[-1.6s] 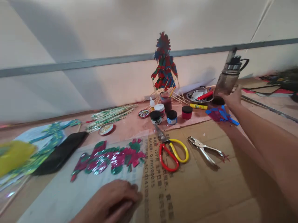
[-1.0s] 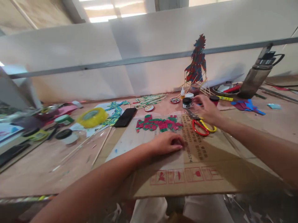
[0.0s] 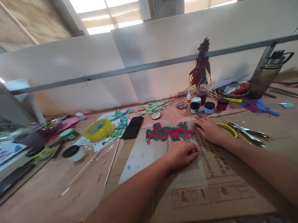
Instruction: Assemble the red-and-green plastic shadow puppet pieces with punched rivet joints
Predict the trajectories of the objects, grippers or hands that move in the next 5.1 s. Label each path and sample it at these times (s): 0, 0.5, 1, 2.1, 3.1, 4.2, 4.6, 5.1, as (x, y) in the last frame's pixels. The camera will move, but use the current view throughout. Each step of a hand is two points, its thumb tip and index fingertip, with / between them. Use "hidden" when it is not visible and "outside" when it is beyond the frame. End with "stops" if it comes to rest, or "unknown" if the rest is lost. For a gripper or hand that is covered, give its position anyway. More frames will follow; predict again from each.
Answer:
metal hole punch pliers: (246, 133) (246, 133) (246, 133) hidden (200, 111) (198, 120) stops
red-and-green puppet head and torso piece: (184, 131) (184, 131) (184, 131) (184, 131) (184, 131) (184, 130) (179, 118) (172, 116)
left hand: (197, 155)/(197, 155) (198, 155)/(198, 154) (198, 155)/(197, 153) (195, 154)/(198, 156) (191, 144)/(192, 144) (182, 136)/(181, 124) (179, 120)/(172, 117) (172, 117)/(167, 120)
right hand: (197, 127)/(192, 126) (197, 126)/(193, 126) (196, 126)/(193, 126) (211, 109)/(206, 107) (200, 113)/(201, 115) (196, 123)/(195, 125) (196, 120)/(196, 121) (192, 127)/(192, 126)

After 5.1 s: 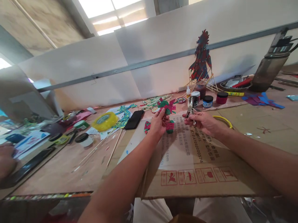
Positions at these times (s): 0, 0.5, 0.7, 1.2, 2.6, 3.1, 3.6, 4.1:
red-and-green puppet head and torso piece: (166, 107) (163, 103) (162, 103) (161, 104) (164, 109) (166, 111) (166, 112) (162, 110)
right hand: (185, 118)/(186, 116) (187, 118)/(188, 122) (188, 117)/(189, 122) (188, 117)/(185, 117) (188, 116)/(188, 118) (193, 110)/(196, 118) (186, 119)/(186, 120) (190, 118)/(190, 121)

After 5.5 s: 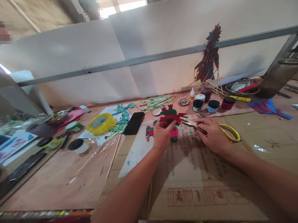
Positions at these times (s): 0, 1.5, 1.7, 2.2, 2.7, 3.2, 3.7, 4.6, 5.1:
red-and-green puppet head and torso piece: (171, 117) (173, 124) (174, 123) (172, 120) (173, 117) (174, 114) stops
right hand: (197, 130)/(194, 130) (197, 130)/(193, 131) (197, 130)/(193, 130) (197, 129)/(193, 130) (193, 132)/(195, 136) (191, 130)/(193, 136) (189, 131)/(190, 138) (189, 131)/(195, 139) (190, 134)/(190, 132)

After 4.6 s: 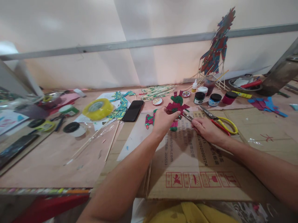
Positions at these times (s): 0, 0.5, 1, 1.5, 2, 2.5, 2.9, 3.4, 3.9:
metal hole punch pliers: (191, 119) (192, 119) (193, 120) (191, 123) (190, 119) (199, 118) stops
red-and-green puppet head and torso piece: (176, 104) (176, 104) (173, 106) (172, 108) (167, 104) (188, 130) (188, 136) stops
red-and-green puppet limb piece: (149, 120) (149, 120) (149, 120) (149, 120) (149, 120) (149, 120) (149, 120) (156, 115) (156, 116)
left hand: (182, 113)/(180, 113) (182, 112)/(181, 111) (184, 114)/(180, 111) (182, 113)/(179, 111) (180, 109)/(174, 107) (187, 141)/(182, 131) (182, 127)/(173, 131) (158, 118)/(154, 108) (158, 113)/(155, 105)
right hand: (190, 121)/(195, 130) (190, 125)/(190, 123) (193, 126)/(199, 128) (190, 132)/(190, 132) (192, 127)/(193, 129) (201, 123)/(202, 126) (200, 123)/(202, 126) stops

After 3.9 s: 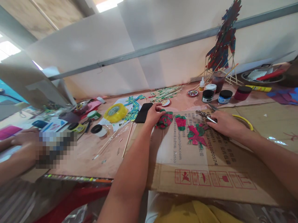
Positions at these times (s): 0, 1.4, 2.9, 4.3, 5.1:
metal hole punch pliers: (206, 116) (207, 117) (207, 108) (205, 112) (204, 112)
red-and-green puppet limb piece: (164, 116) (160, 112) (176, 118) (186, 115) (187, 117)
glossy red-and-green puppet limb piece: (163, 123) (156, 127) stops
left hand: (166, 113)/(163, 106) (163, 103)/(161, 103) (183, 110)/(181, 109) (188, 117)/(194, 114) (187, 119)/(194, 116)
right hand: (207, 121)/(211, 125) (207, 121)/(211, 124) (204, 115)/(205, 119) (212, 115)/(207, 112) (212, 115)/(208, 114)

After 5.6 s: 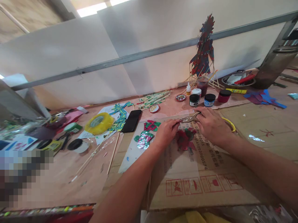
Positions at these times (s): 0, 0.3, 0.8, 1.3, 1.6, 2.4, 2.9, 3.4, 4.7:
metal hole punch pliers: (191, 118) (190, 119) (189, 123) (188, 125) (189, 129) (191, 127) (189, 129) (188, 128) (188, 126)
red-and-green puppet limb piece: (176, 124) (176, 124) (175, 124) (175, 125) (174, 127) (165, 116) stops
left hand: (179, 125)/(183, 122) (178, 125)/(183, 123) (176, 124)/(181, 123) (176, 126)/(181, 126) (174, 131)/(178, 133) (165, 109)/(170, 106) (172, 111)/(175, 113) stops
right hand: (198, 120)/(194, 119) (197, 120)/(193, 119) (194, 125)/(194, 121) (195, 126)/(192, 121) (190, 130)/(190, 129) (187, 133)/(194, 135) (185, 136)/(193, 138) (186, 135)/(194, 139) (186, 131)/(188, 134)

